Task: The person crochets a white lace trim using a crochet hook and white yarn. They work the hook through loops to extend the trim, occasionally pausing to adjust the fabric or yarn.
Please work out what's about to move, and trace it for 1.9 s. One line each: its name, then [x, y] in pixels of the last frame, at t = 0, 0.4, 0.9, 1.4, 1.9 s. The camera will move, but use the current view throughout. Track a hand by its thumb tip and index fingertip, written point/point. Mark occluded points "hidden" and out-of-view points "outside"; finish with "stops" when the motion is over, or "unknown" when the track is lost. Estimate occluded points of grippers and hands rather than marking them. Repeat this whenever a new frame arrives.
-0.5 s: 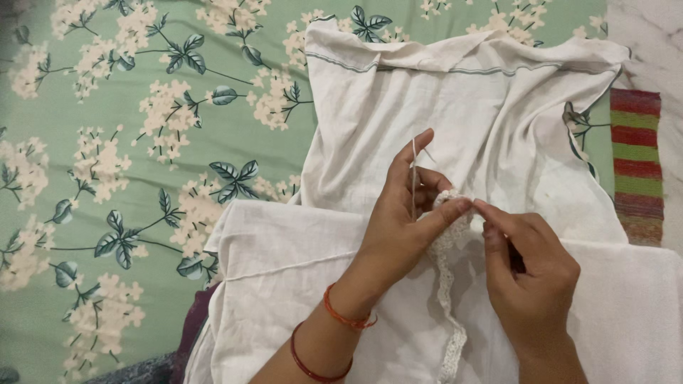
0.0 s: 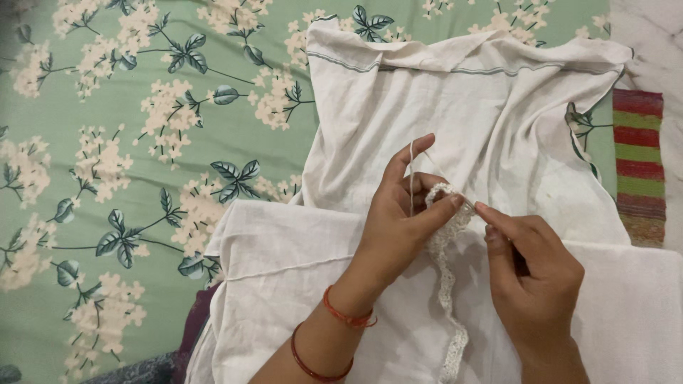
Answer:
white crocheted lace trim: [443, 251] [440, 250] [453, 250] [449, 261] [452, 263]
metal crochet hook: [477, 210] [486, 220] [497, 216] [489, 216] [488, 219]
white yarn strand: [412, 183] [413, 185] [428, 189] [441, 195] [449, 200]
left hand: [458, 203]/[432, 140] [453, 198]/[436, 145] [465, 208]/[456, 156] [484, 227]/[473, 162] [467, 209]/[481, 181]
right hand: [489, 226]/[483, 204] [490, 233]/[483, 206] [509, 231]/[495, 205] [501, 233]/[489, 209] [503, 235]/[489, 213]

